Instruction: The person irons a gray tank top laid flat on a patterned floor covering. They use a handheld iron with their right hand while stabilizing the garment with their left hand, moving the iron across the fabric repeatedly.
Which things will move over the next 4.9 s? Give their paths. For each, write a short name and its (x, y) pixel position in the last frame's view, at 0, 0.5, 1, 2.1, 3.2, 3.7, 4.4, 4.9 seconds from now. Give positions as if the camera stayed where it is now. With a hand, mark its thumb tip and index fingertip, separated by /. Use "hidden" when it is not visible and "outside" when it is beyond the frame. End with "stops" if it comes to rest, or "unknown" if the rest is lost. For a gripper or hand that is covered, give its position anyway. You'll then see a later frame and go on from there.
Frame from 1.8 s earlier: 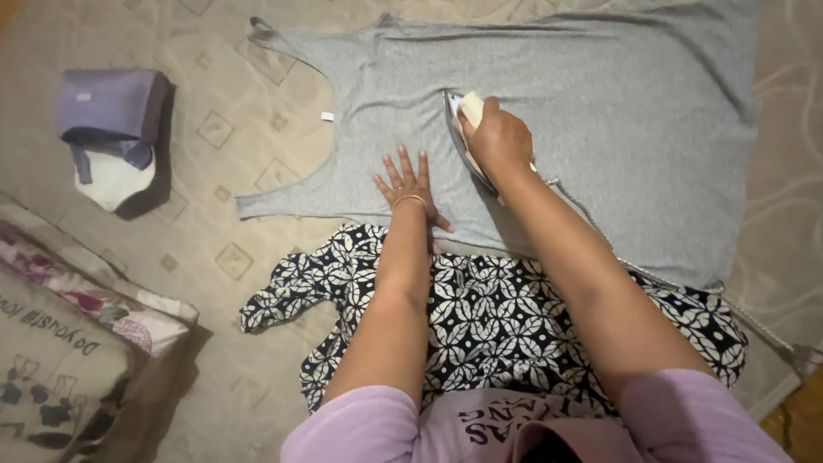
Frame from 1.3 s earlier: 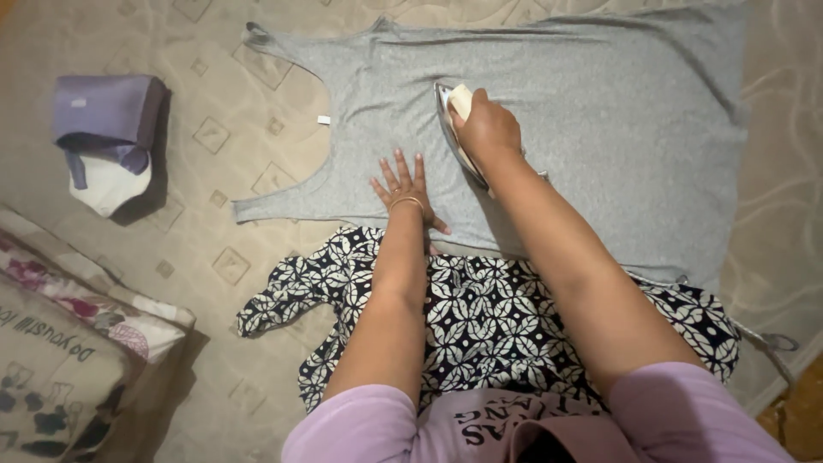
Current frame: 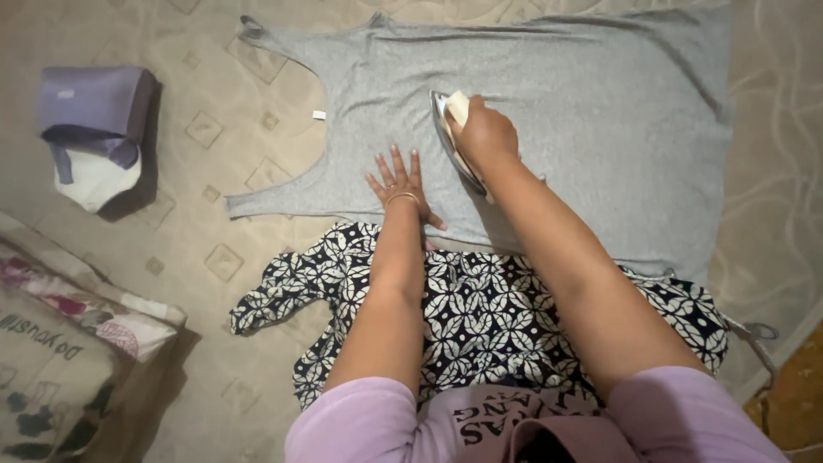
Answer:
cream-handled clothes iron: (467, 143) (468, 145) (459, 126) (457, 130) (457, 134) (463, 154) (461, 152) (455, 144)
right hand: (447, 114)/(472, 113) (449, 114)/(474, 116) (441, 94)/(468, 92) (438, 101)/(464, 101) (437, 106)/(461, 103) (442, 130)/(468, 127) (441, 125)/(466, 124) (438, 118)/(462, 114)

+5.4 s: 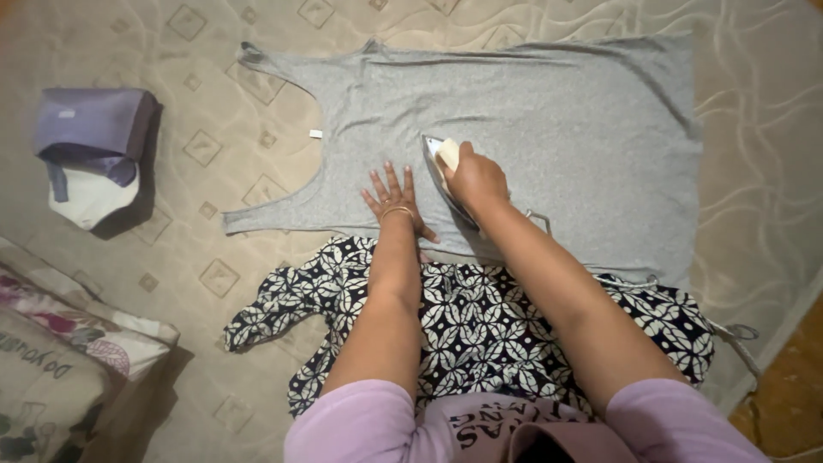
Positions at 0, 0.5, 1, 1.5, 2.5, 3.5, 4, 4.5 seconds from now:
cream-handled clothes iron: (458, 181) (450, 162) (444, 150) (465, 198) (375, 134) (396, 181) (428, 181) (646, 176)
left hand: (438, 241)/(405, 165) (437, 242)/(406, 166) (435, 243)/(406, 167) (386, 219)/(352, 164) (358, 207)/(334, 175) (363, 204)/(338, 172) (362, 205)/(335, 172) (365, 186)/(341, 166)
right hand: (440, 158)/(463, 158) (429, 134)/(453, 134) (425, 122)/(448, 123) (445, 190)/(468, 179) (364, 117)/(375, 104) (381, 163)/(399, 152) (408, 173)/(427, 162) (641, 144)/(667, 150)

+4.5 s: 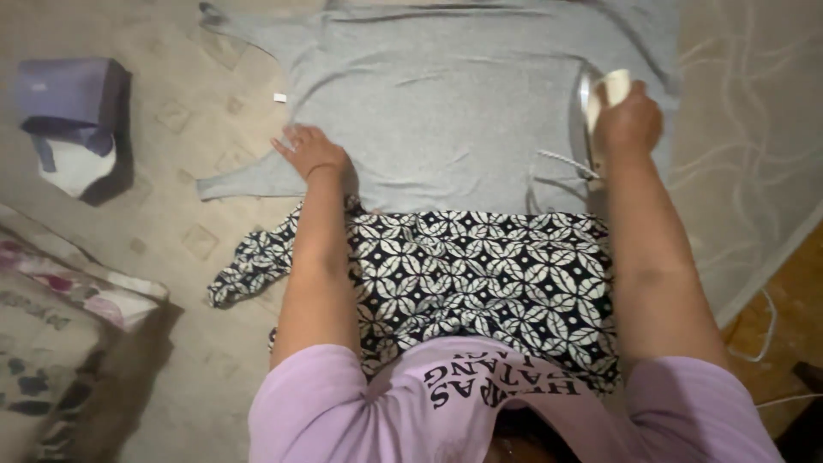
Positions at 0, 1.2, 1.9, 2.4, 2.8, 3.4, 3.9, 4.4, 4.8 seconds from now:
cream-handled clothes iron: (607, 122) (627, 35) (606, 126) (698, 37) (691, 63) (687, 74) (711, 40) (681, 83) (691, 32)
left hand: (331, 144)/(305, 124) (489, 132)/(466, 91) (490, 128)/(466, 87) stops
right hand: (601, 89)/(628, 95) (611, 8)/outside (593, 106)/(626, 104) outside (704, 13)/(736, 25) (692, 38)/(730, 40) outside (689, 47)/(724, 51) outside

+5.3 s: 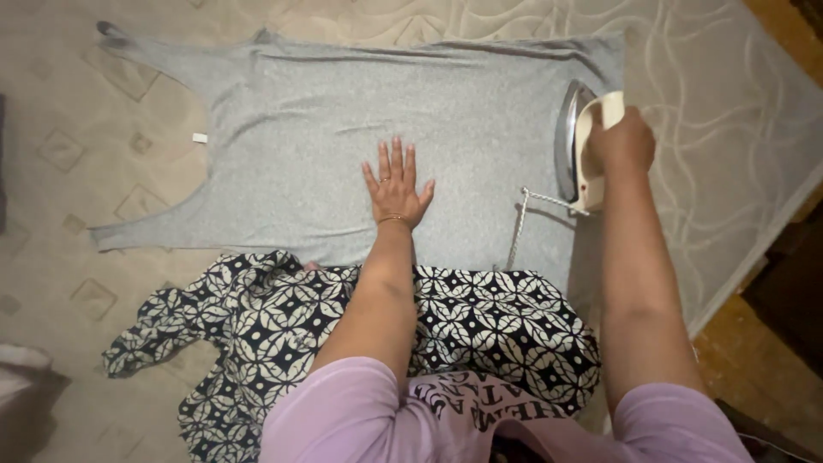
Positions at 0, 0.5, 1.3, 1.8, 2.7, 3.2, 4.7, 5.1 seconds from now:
cream-handled clothes iron: (588, 148) (603, 151) (595, 170) (594, 147) (568, 189) (583, 135) (573, 124) (567, 159)
right hand: (595, 107)/(621, 116) (606, 120)/(635, 129) (600, 139)/(627, 146) (598, 111)/(624, 125) (571, 167)/(596, 173) (590, 93)/(617, 106) (575, 82)/(602, 94) (566, 130)/(593, 132)

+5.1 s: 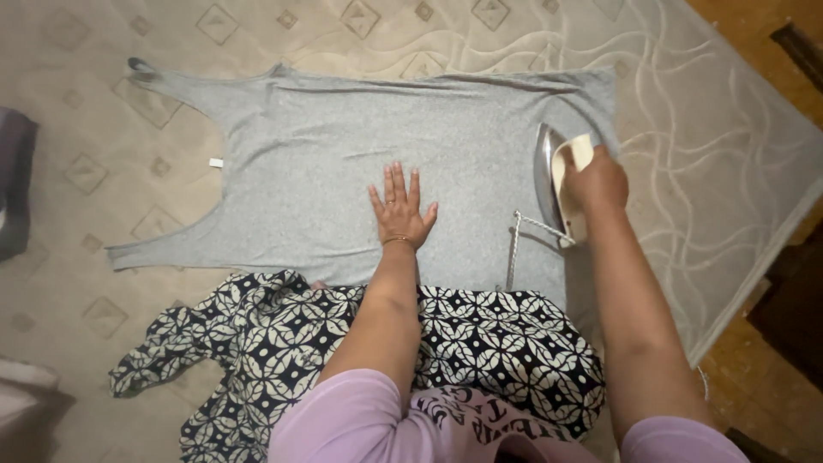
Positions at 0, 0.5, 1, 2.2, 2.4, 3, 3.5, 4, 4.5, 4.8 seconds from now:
cream-handled clothes iron: (566, 184) (560, 188) (569, 155) (554, 147) (554, 155) (535, 202) (529, 151) (520, 189) (508, 181) (503, 152)
right hand: (565, 156)/(591, 158) (559, 158)/(583, 164) (570, 121)/(595, 130) (550, 111)/(578, 119) (551, 124)/(577, 125) (533, 180)/(557, 183) (526, 120)/(553, 125) (516, 169)/(540, 168) (500, 156)/(526, 159) (495, 123)/(522, 126)

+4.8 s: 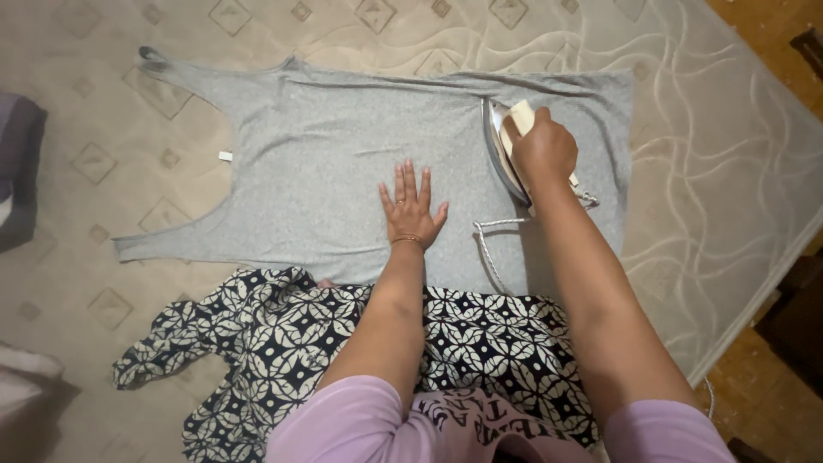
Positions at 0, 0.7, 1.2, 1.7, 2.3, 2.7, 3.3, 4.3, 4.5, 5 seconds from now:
cream-handled clothes iron: (514, 152) (510, 195) (502, 172) (499, 156) (494, 180) (487, 152) (489, 198) (475, 157) (481, 180) (471, 158)
right hand: (508, 123)/(534, 127) (509, 179)/(529, 174) (501, 151)/(519, 151) (489, 127)/(515, 131) (487, 154)/(511, 161) (476, 121)/(500, 127) (481, 176)/(507, 180) (464, 132)/(489, 134) (478, 165)/(497, 157) (458, 133)/(484, 135)

